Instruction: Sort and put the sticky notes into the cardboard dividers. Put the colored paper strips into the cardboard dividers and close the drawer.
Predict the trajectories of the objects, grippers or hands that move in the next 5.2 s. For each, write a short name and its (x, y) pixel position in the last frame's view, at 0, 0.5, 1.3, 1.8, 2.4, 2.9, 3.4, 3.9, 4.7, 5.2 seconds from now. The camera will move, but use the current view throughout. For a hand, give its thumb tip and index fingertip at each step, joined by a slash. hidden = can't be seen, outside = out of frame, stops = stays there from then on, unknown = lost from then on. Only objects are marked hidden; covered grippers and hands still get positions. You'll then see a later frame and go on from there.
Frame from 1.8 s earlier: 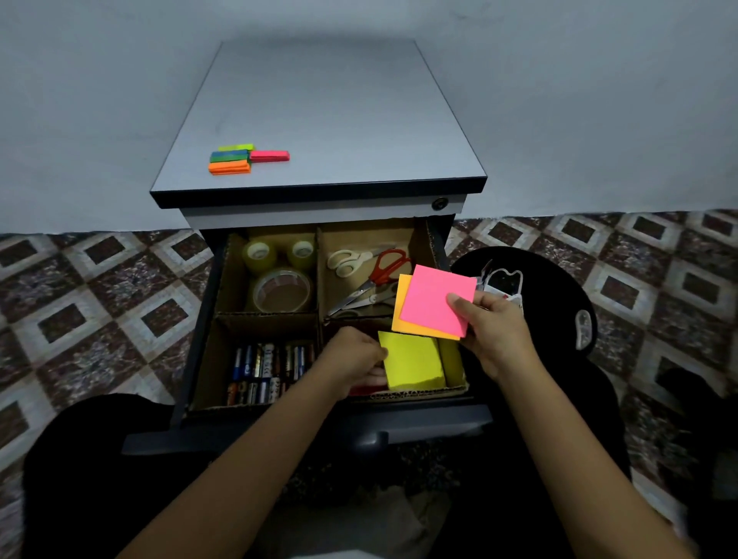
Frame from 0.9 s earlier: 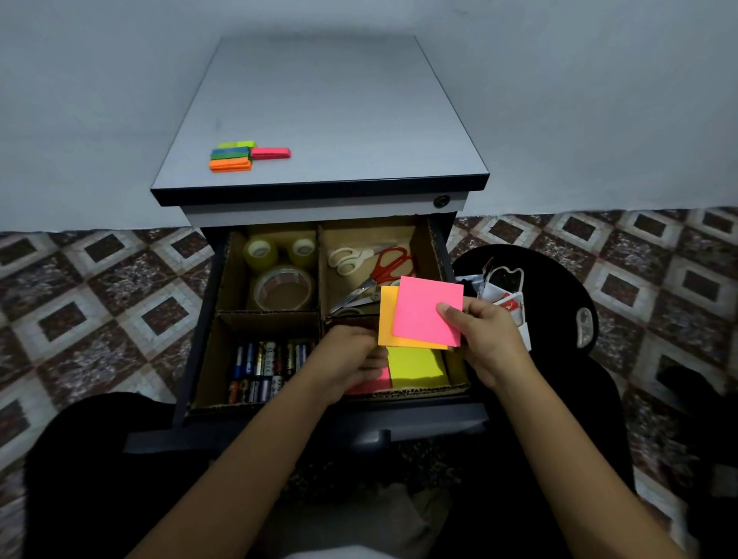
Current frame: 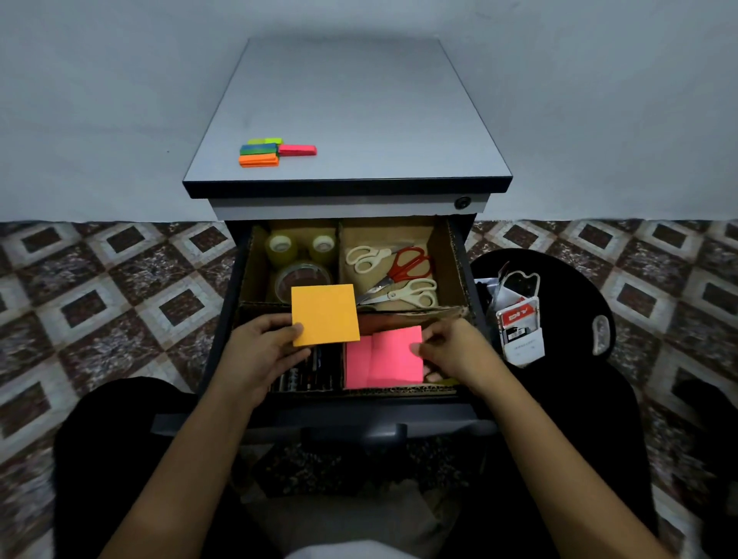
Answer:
pink sticky note pad: (395, 355) (375, 360) (372, 366) stops
orange sticky note pad: (325, 315) (331, 321) (419, 343) (427, 358) stops
pink paper strips: (297, 150) (297, 150) (297, 150) (297, 150) (297, 150) (297, 150) (297, 150) (295, 153) (303, 157) (315, 166)
left hand: (301, 322)/(301, 317) (307, 329)/(308, 323) (400, 349)/(399, 342) (405, 356)/(407, 356) (405, 337)/(405, 330) (258, 287)/(256, 271) (237, 176)/(236, 163) (265, 141)/(268, 130) (289, 144)/(298, 143) (262, 168)/(262, 158)
right hand: (411, 347)/(416, 354) (402, 353)/(403, 357) (459, 304)/(476, 277) (464, 307)/(476, 275) (462, 309)/(475, 277) (446, 293)/(453, 264) (293, 167)/(292, 147) (305, 144)/(314, 150) (313, 151)/(311, 150) (320, 165)/(325, 164)

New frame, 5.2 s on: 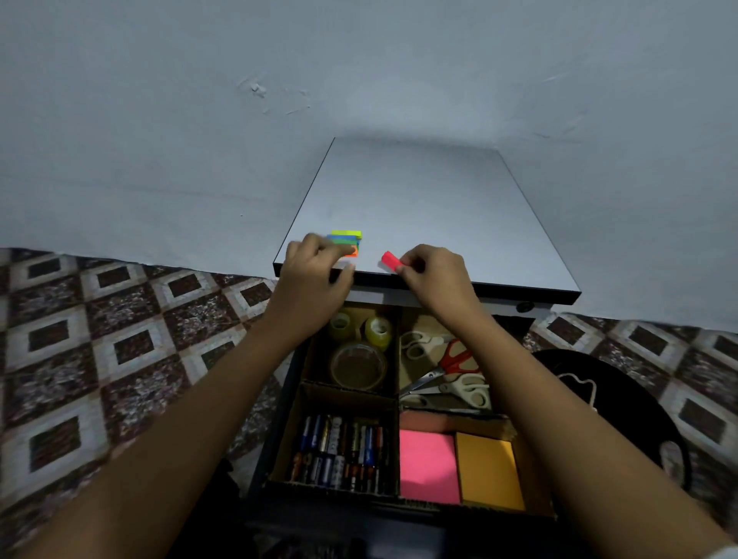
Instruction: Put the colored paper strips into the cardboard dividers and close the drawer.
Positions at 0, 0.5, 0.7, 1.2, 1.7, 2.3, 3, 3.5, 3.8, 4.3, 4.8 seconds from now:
pink paper strips: (393, 263) (415, 411) (417, 436) (406, 441) (406, 446) stops
orange paper strips: (352, 254) (352, 254) (352, 254) (352, 254) (352, 254) (352, 254) (352, 254) (352, 254) (333, 251) (335, 257) (337, 258)
left hand: (350, 264)/(349, 252) (312, 367)/(296, 339) stops
right hand: (399, 263)/(401, 260) (422, 417)/(421, 426) (419, 437)/(418, 452) (414, 441)/(406, 448) (420, 442)/(410, 450) (420, 449)/(405, 465) (385, 379)/(381, 368) (343, 243)/(339, 233) (342, 249)/(339, 242) (348, 251)/(345, 251) (346, 256)/(348, 252)

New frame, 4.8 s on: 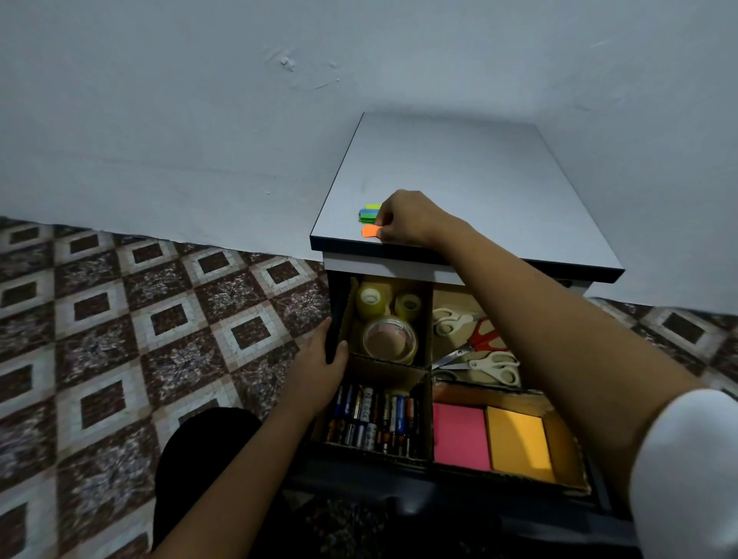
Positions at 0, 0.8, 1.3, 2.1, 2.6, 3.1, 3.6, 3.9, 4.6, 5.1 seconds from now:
orange paper strips: (372, 232) (371, 231) (372, 232) (382, 227) (438, 289) (461, 409) (449, 415) (452, 416) (446, 424) (445, 426)
right hand: (382, 230)/(382, 227) (383, 229)/(387, 227) (381, 229)/(381, 219) (390, 224)/(383, 217) (442, 292)/(433, 288) (466, 409)/(472, 412) (459, 415)/(457, 419) (466, 417)/(460, 422) (457, 419)/(452, 418) (461, 412)/(450, 421)

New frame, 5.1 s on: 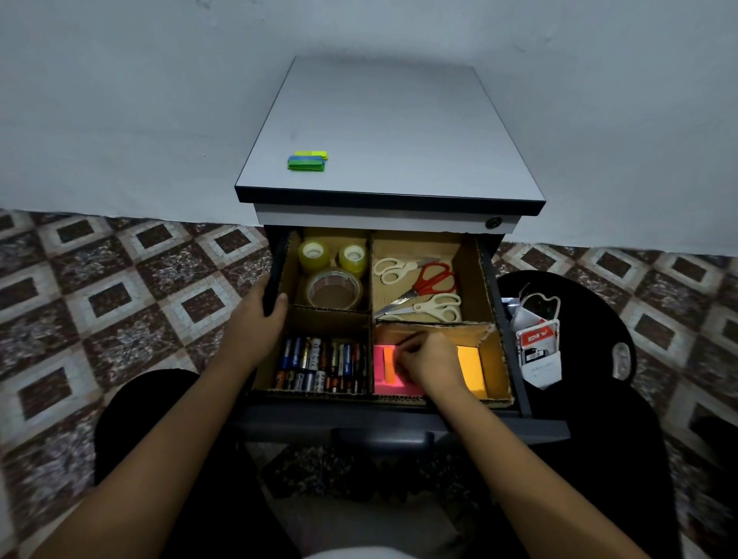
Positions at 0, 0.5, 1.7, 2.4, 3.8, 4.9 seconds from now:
right hand: (404, 350)/(394, 359) (399, 351)/(392, 355) (328, 166)/(325, 164) (315, 161)/(309, 159) (312, 176)/(310, 172) (314, 179)/(315, 166)

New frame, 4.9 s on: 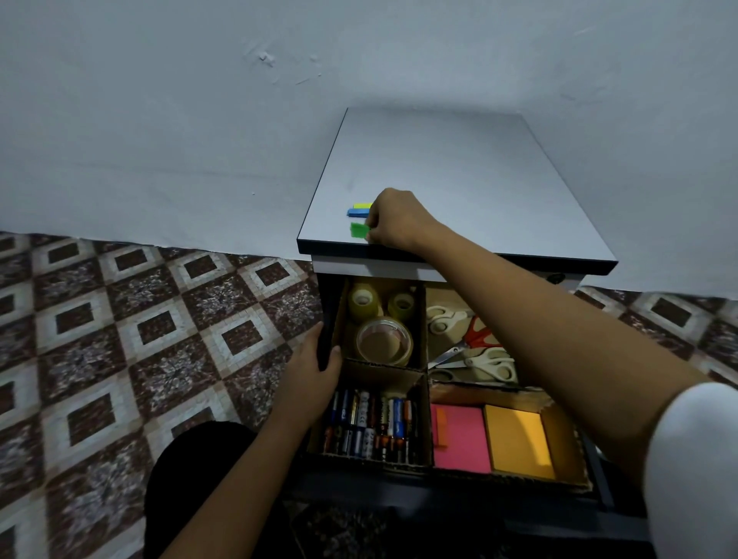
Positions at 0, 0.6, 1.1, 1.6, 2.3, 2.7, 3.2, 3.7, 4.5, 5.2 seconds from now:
green paper strips: (361, 231) (364, 228) (388, 211) (393, 225) (394, 231) (397, 230) (394, 229) (395, 229) (424, 246) (463, 420)
left hand: (337, 342)/(320, 316) (339, 344)/(323, 319) (369, 232)/(365, 223) (368, 240)/(364, 241) (384, 229)/(392, 231) (382, 229)/(389, 226) (376, 226)/(385, 218) (378, 229)/(387, 219) (365, 270)/(364, 252) (339, 352)/(318, 326)
right hand: (372, 232)/(372, 219) (369, 234)/(375, 223) (388, 219)/(392, 216) (403, 226)/(399, 221) (397, 235)/(397, 228) (408, 232)/(402, 223) (410, 227)/(400, 214) (412, 221)/(404, 208) (430, 253)/(426, 249) (463, 425)/(474, 429)

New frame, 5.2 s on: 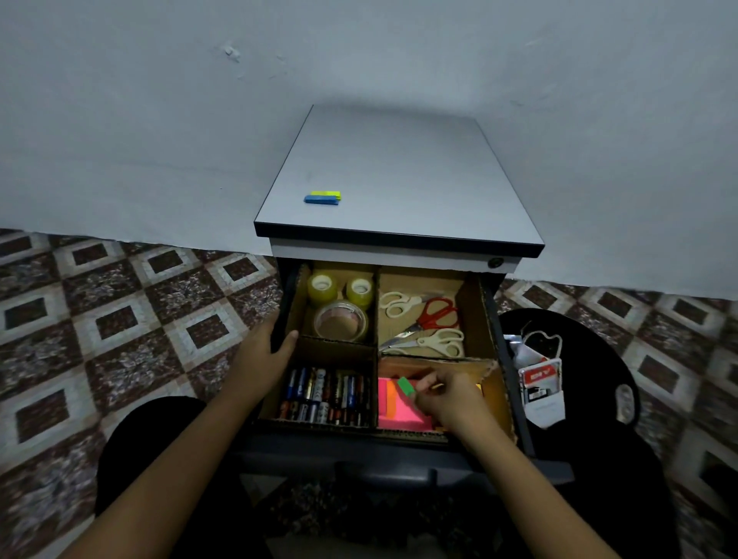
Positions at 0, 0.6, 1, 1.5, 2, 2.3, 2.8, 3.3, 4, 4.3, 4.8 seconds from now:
left hand: (294, 330)/(276, 307) (295, 330)/(276, 305) (295, 330)/(276, 306) (296, 330)/(275, 306) (296, 330)/(276, 305) (296, 330)/(275, 306) (296, 328)/(276, 302) (303, 211)/(303, 203) (305, 203)/(309, 195) (310, 203)/(312, 207) (313, 212)/(316, 210)
right hand: (409, 393)/(417, 395) (404, 392)/(406, 399) (404, 394)/(407, 404) (406, 397)/(405, 404) (406, 394)/(404, 398) (410, 393)/(407, 401) (398, 358)/(399, 371) (339, 206)/(340, 200) (340, 203)/(334, 203) (335, 204)/(335, 203) (338, 213)/(334, 212)

